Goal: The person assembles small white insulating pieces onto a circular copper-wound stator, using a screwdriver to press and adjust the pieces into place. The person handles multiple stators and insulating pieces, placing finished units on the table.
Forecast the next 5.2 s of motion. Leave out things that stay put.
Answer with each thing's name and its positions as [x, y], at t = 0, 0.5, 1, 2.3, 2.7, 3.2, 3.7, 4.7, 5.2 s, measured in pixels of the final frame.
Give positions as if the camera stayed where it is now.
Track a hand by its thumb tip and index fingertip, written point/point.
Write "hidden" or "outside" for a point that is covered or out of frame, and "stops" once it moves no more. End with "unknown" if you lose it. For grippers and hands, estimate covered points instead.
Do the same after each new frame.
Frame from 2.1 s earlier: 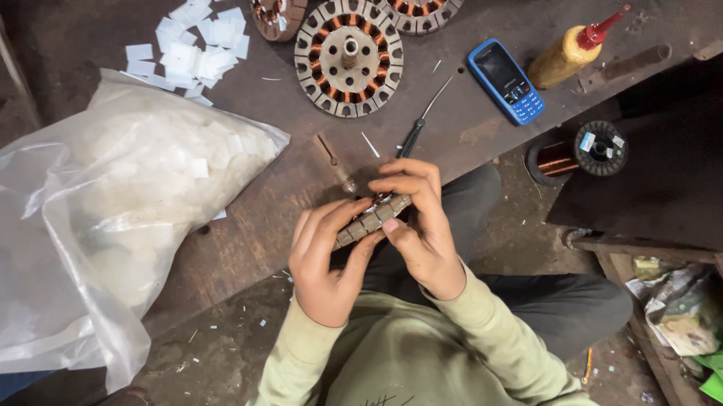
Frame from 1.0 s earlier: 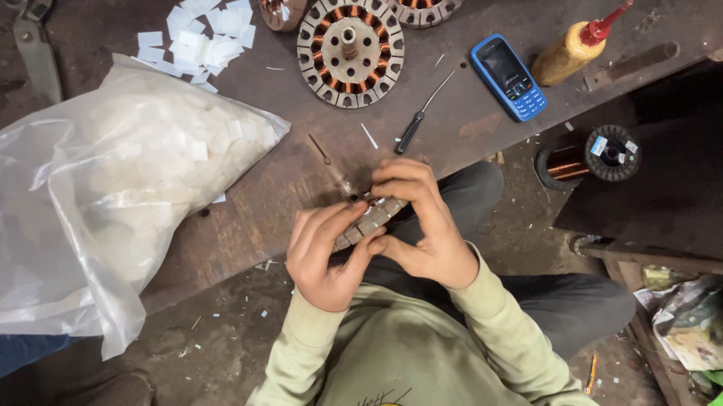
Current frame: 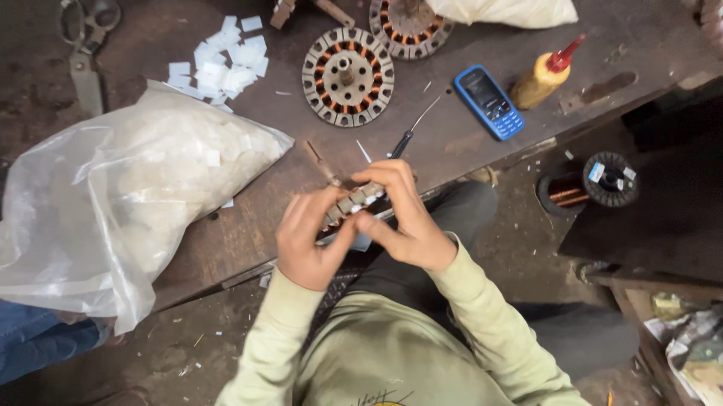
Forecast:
copper-wound stator with white inserts: [352, 204] [350, 203] [339, 204] [282, 180] stops
copper-wound stator with pale rim: [348, 77] [348, 77] [348, 77] [348, 77] [354, 79] [371, 136] [364, 124] [366, 133] [366, 133]
black-handled screwdriver: [410, 132] [410, 132] [410, 132] [410, 132] [424, 113] [453, 129] stops
left hand: [355, 220]/[339, 193] [351, 212]/[333, 190] [301, 184]/[305, 169] [344, 97]/[332, 54] [364, 76]/[362, 64] [387, 133]/[380, 116] [366, 126]/[376, 106] [389, 194]/[375, 159] [405, 265]/[420, 257]
right hand: [358, 225]/[363, 178] [368, 215]/[362, 203] [385, 211]/[369, 194] outside [385, 168]/[388, 142] [400, 160]/[408, 140] [368, 140]/[372, 132] [463, 224]/[451, 229] [491, 182]/[457, 196]

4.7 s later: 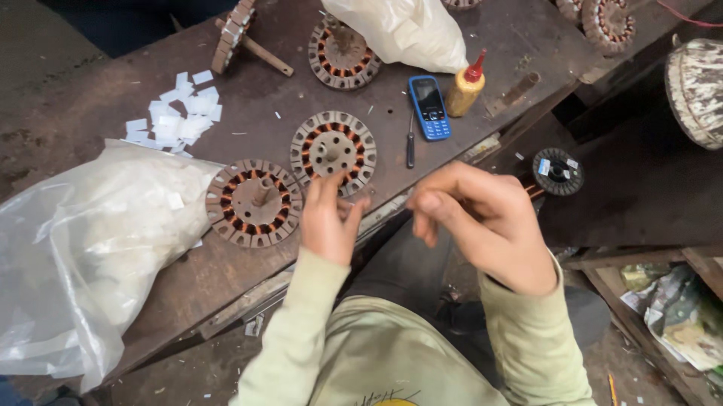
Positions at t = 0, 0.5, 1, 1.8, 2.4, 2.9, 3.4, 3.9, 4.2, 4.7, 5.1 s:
left hand: [363, 201]/[345, 170] [389, 259]/[401, 248] [399, 230]/[404, 194] [411, 186]/[410, 178] [409, 175]/[415, 166] [408, 169]/[417, 158] [411, 167]/[419, 157] [422, 179]/[417, 172] [426, 183]/[424, 174] [410, 185]/[414, 174] [375, 154]/[367, 137]
right hand: [429, 200]/[421, 209] [449, 170]/[423, 189] [400, 210]/[398, 216] [560, 180]/[561, 174] [420, 173]/[420, 180] [425, 163]/[425, 169] [444, 137]/[442, 141] [431, 159]/[430, 165] [451, 181]/[468, 165] [431, 173]/[422, 170] [446, 157]/[454, 125]

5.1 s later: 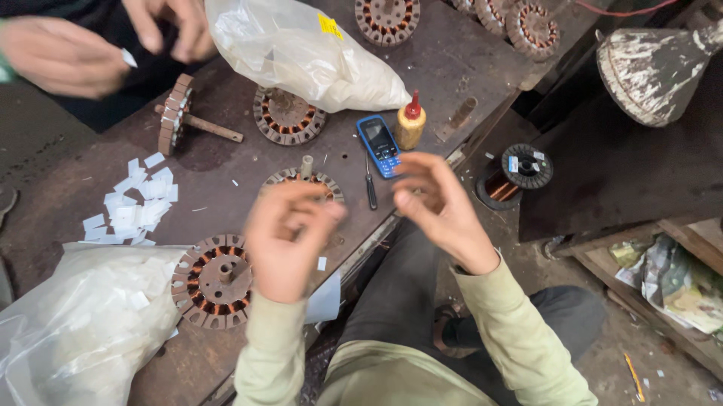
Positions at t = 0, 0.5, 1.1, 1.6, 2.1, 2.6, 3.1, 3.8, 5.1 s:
copper-wound stator with brown rim: [289, 112] [294, 114] [289, 130] [294, 123] [277, 111] stops
white plastic bag with yellow label: [303, 56] [321, 38] [308, 49] stops
left hand: [326, 208]/[314, 193] [282, 95]/[270, 91] [280, 101]/[273, 93] [297, 103]/[281, 90] [269, 115]/[260, 91] [295, 93]/[285, 87] [284, 98]/[282, 91] [285, 133]/[268, 109] [339, 122]/[338, 113]
right hand: [395, 196]/[398, 162] [367, 34]/[349, 0] [313, 139]/[310, 121] [295, 120]/[287, 92] [287, 99]/[278, 84] [271, 85]/[270, 73] [325, 141]/[319, 111] [292, 103]/[290, 101] [329, 118]/[334, 111]

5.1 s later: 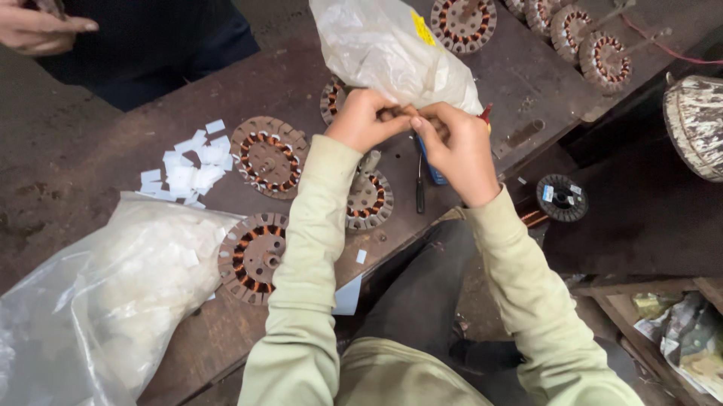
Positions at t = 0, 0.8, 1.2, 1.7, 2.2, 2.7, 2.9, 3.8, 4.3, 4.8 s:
left hand: [413, 120]/[412, 111] [392, 112]/[395, 107] [392, 110]/[393, 105] [395, 112]/[395, 104] [391, 106]/[392, 102] [400, 115]/[397, 106] [406, 120]/[395, 114] [387, 113]/[388, 103] [381, 115]/[380, 100] [340, 99]/[342, 87]
right hand: [414, 115]/[420, 109] [411, 103]/[410, 105] [412, 104]/[410, 105] [408, 107]/[407, 113] [408, 107]/[409, 112] [407, 95]/[405, 105] [400, 104]/[401, 106] [401, 108]/[392, 102] [402, 101]/[395, 99] [406, 105]/[396, 97]

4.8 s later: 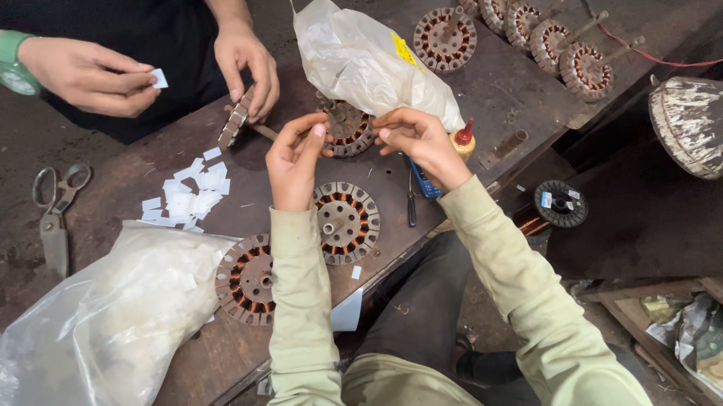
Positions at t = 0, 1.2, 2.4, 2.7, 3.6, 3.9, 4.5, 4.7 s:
left hand: [321, 131]/[323, 120] [372, 139]/[372, 126] [339, 161]/[338, 155] [356, 158]/[353, 145] [326, 134]/[322, 129] [314, 132]/[309, 128] [341, 141]/[333, 123] [310, 134]/[314, 129]
right hand: [384, 132]/[375, 125] [389, 139]/[392, 124] [371, 146]/[372, 139] [369, 146]/[368, 135] [378, 161]/[378, 155] [389, 165]/[388, 159] [461, 170]/[463, 158] [364, 189]/[350, 172]

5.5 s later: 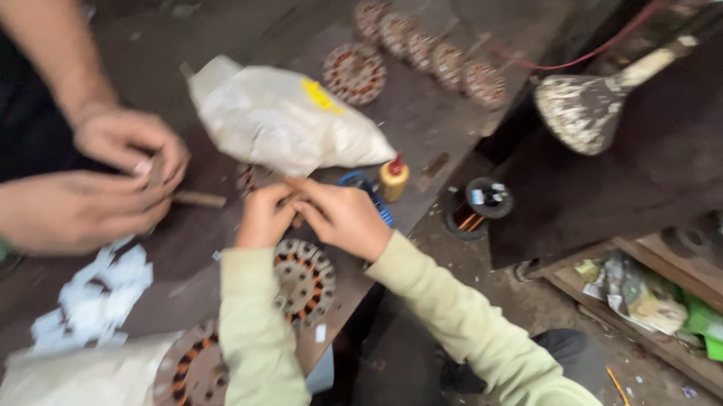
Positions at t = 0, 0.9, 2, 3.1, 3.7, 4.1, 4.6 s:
left hand: [302, 197]/[307, 190] [285, 198]/[295, 193] [296, 209]/[298, 196] [279, 202]/[279, 191] [297, 216]/[304, 208] stops
right hand: [302, 207]/[294, 187] [300, 190]/[307, 194] [303, 191]/[303, 194] [299, 240]/[293, 226] [304, 207]/[312, 211] [310, 204]/[316, 206] [311, 207]/[316, 211]

